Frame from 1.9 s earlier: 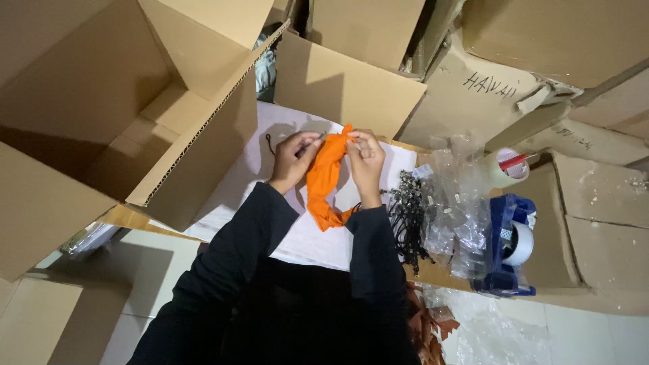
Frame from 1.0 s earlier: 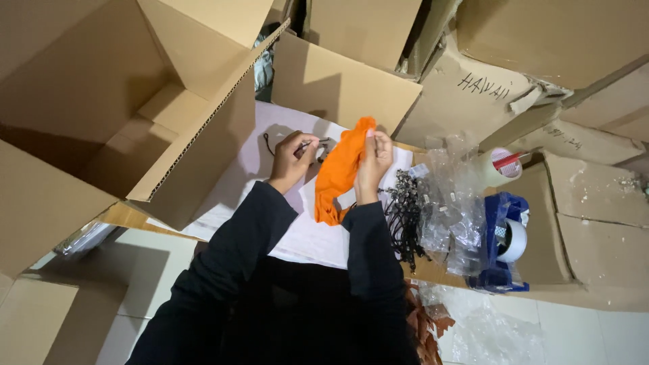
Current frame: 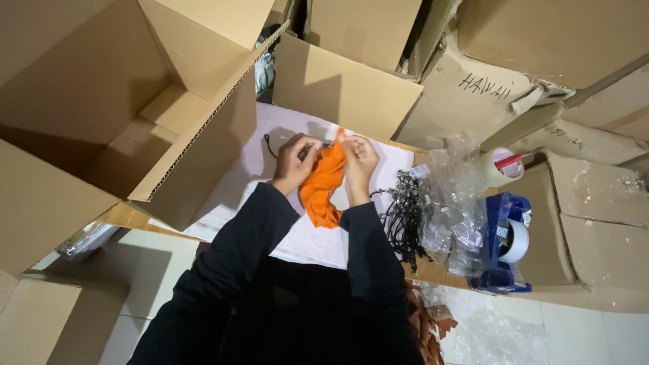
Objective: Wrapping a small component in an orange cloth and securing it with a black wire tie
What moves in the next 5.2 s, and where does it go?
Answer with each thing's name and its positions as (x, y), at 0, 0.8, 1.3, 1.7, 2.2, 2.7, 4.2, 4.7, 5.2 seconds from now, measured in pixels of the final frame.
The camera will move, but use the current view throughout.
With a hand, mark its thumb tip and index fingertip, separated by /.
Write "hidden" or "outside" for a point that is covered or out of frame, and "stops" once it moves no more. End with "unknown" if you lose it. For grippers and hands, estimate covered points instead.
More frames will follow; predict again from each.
orange cloth: (323, 180) (322, 176) (320, 178) (327, 174) (321, 175) (324, 174) (312, 161) (318, 173) (315, 173)
black cord with metal beads: (320, 145) (316, 143) (312, 146) (319, 143) (313, 145) (321, 147) (294, 153) (298, 155) (301, 151)
right hand: (344, 141)/(348, 138) (325, 147)/(334, 133) (326, 144)/(330, 136) (346, 138)/(351, 133) (326, 142)/(329, 134) (339, 137)/(342, 134) (313, 147)/(316, 134) (326, 146)/(319, 145) (328, 145)/(320, 138)

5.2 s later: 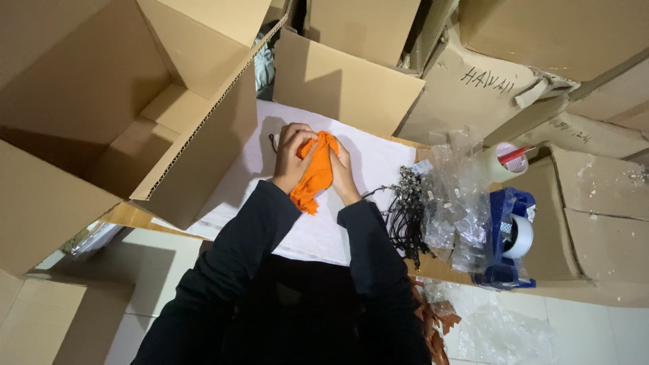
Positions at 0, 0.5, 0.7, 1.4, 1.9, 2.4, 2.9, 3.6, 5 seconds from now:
orange cloth: (316, 170) (311, 169) (306, 171) (317, 170) (313, 171) (310, 178) (320, 170) (329, 163) (332, 155)
black cord with metal beads: (302, 148) (300, 144) (303, 137) (307, 139) (311, 160) (300, 147) (313, 143) (335, 146) (326, 133)
left hand: (313, 141)/(315, 140) (308, 136)/(306, 137) (293, 123)/(292, 127) (279, 116)/(279, 118) (318, 137)/(315, 137) (258, 114)/(261, 117) (261, 120)/(259, 125) (328, 131)/(323, 119) (326, 109)/(326, 123)
right hand: (329, 142)/(321, 135) (322, 140)/(313, 139) (316, 145)/(309, 148) (328, 148)/(321, 150) (319, 141)/(312, 139) (313, 152)/(313, 161) (330, 137)/(327, 143) (356, 135)/(347, 135) (339, 138)/(346, 126)

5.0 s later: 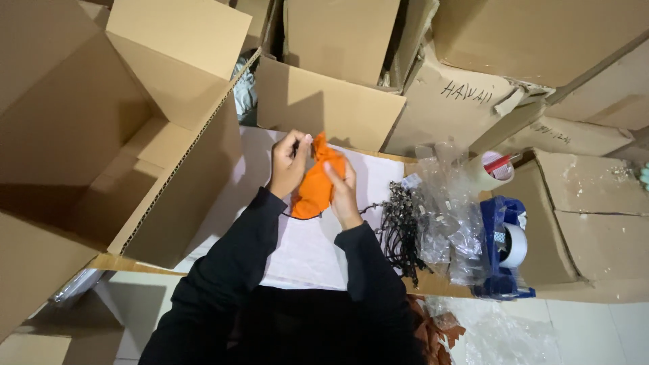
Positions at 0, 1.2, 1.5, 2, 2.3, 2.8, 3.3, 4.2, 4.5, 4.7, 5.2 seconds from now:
orange cloth: (318, 179) (318, 184) (309, 190) (309, 189) (312, 186) (305, 187) (303, 184) (302, 186) (307, 182) (307, 179) (314, 177)
black cord with metal beads: (310, 158) (312, 167) (304, 164) (307, 159) (311, 162) (302, 160) (297, 156) (294, 155) (306, 159) (302, 157) (311, 156)
left hand: (308, 135)/(309, 149) (304, 138)/(304, 151) (297, 134)/(299, 146) (299, 136)/(302, 147) (295, 136)/(298, 146) (283, 131)/(287, 141) (273, 128)/(279, 139) (267, 127)/(273, 136) (268, 126)/(274, 135) (260, 124)/(268, 136) (302, 136)/(285, 131)
right hand: (324, 162)/(329, 149) (329, 146)/(327, 154) (309, 167)/(306, 167) (313, 165)/(311, 168) (320, 159)/(329, 162) (301, 167)/(303, 171) (302, 169)/(302, 166) (299, 169)/(298, 169) (313, 156)/(320, 160) (310, 156)/(324, 156) (317, 156)/(327, 146)

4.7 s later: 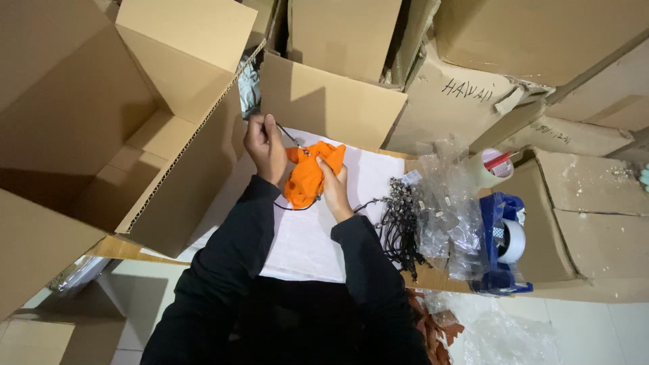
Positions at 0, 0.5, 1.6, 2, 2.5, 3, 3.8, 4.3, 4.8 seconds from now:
orange cloth: (309, 173) (316, 171) (331, 159) (321, 170) (324, 174) (312, 176) (320, 172) (331, 167) (323, 164)
black cord with metal beads: (305, 151) (314, 149) (329, 145) (320, 150) (323, 148) (309, 151) (304, 154) (325, 148) (320, 148)
left hand: (265, 117)/(273, 129) (306, 129)/(289, 124) (317, 139)/(307, 127) (321, 151)/(314, 133) (328, 148)/(319, 139) (305, 130)/(301, 137) (298, 124)/(295, 134) (317, 141)/(301, 127) (318, 137)/(301, 125)
right hand: (313, 150)/(327, 151) (320, 150)/(330, 141) (352, 152)/(349, 146) (328, 152)/(333, 145) (333, 151)/(331, 157) (306, 157)/(305, 158) (335, 131)/(345, 151) (357, 152)/(352, 152) (319, 152)/(327, 142)

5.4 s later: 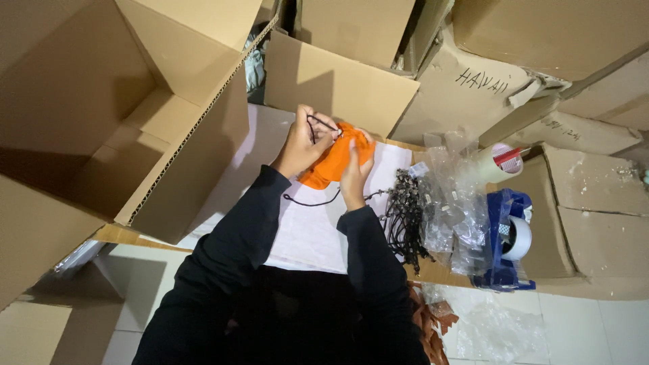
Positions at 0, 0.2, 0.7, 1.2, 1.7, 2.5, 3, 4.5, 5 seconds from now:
orange cloth: (336, 157) (335, 158) (330, 159) (332, 158) (322, 164) (349, 157) (358, 154) (322, 163) (326, 160)
black cord with metal beads: (337, 136) (339, 135) (335, 133) (337, 134) (330, 132) (341, 139) (337, 146) (324, 133) (323, 133)
left hand: (332, 133)/(316, 118) (335, 134)/(319, 119) (332, 131)/(316, 120) (333, 131)/(317, 121) (326, 122)/(309, 115) (333, 127)/(318, 123) (326, 122)/(310, 117) (317, 115)/(300, 109) (314, 115)/(298, 114)
right hand: (353, 139)/(363, 128) (353, 140)/(349, 133) (342, 140)/(349, 134) (346, 146)/(357, 145) (327, 144)/(327, 139) (372, 142)/(370, 138) (371, 147)/(392, 142) (322, 147)/(331, 124) (331, 142)/(330, 135)

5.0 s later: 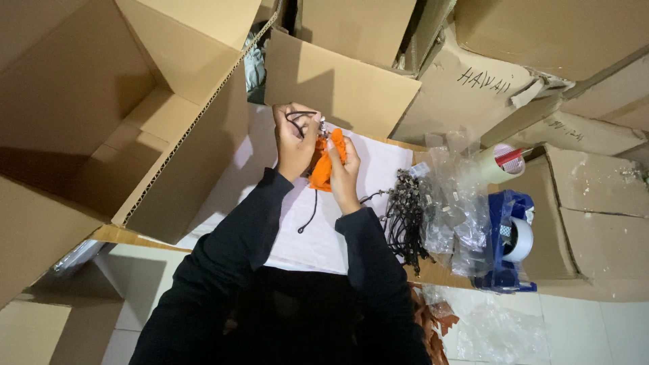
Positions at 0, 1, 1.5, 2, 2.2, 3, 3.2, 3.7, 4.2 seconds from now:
orange cloth: (326, 160) (345, 155) (338, 154) (340, 157) (339, 158) (343, 155) (369, 143) (373, 135) (360, 115)
black cord with metal beads: (322, 134) (341, 141) (330, 145) (331, 146) (334, 148) (338, 151) (361, 154) (368, 124) (350, 93)
left hand: (313, 115)/(297, 114) (342, 134)/(345, 128) (337, 134)/(342, 131) (336, 136)/(340, 136) (337, 137)/(342, 139) (343, 135)/(346, 136) (373, 124)/(380, 124) (385, 84)/(391, 80) (360, 78)/(365, 75)
right hand: (330, 142)/(329, 135) (358, 138)/(370, 131) (344, 140)/(354, 128) (345, 139)/(352, 131) (353, 139)/(351, 134) (357, 133)/(359, 127) (379, 114)/(382, 102) (398, 108)/(410, 93) (363, 108)/(382, 88)

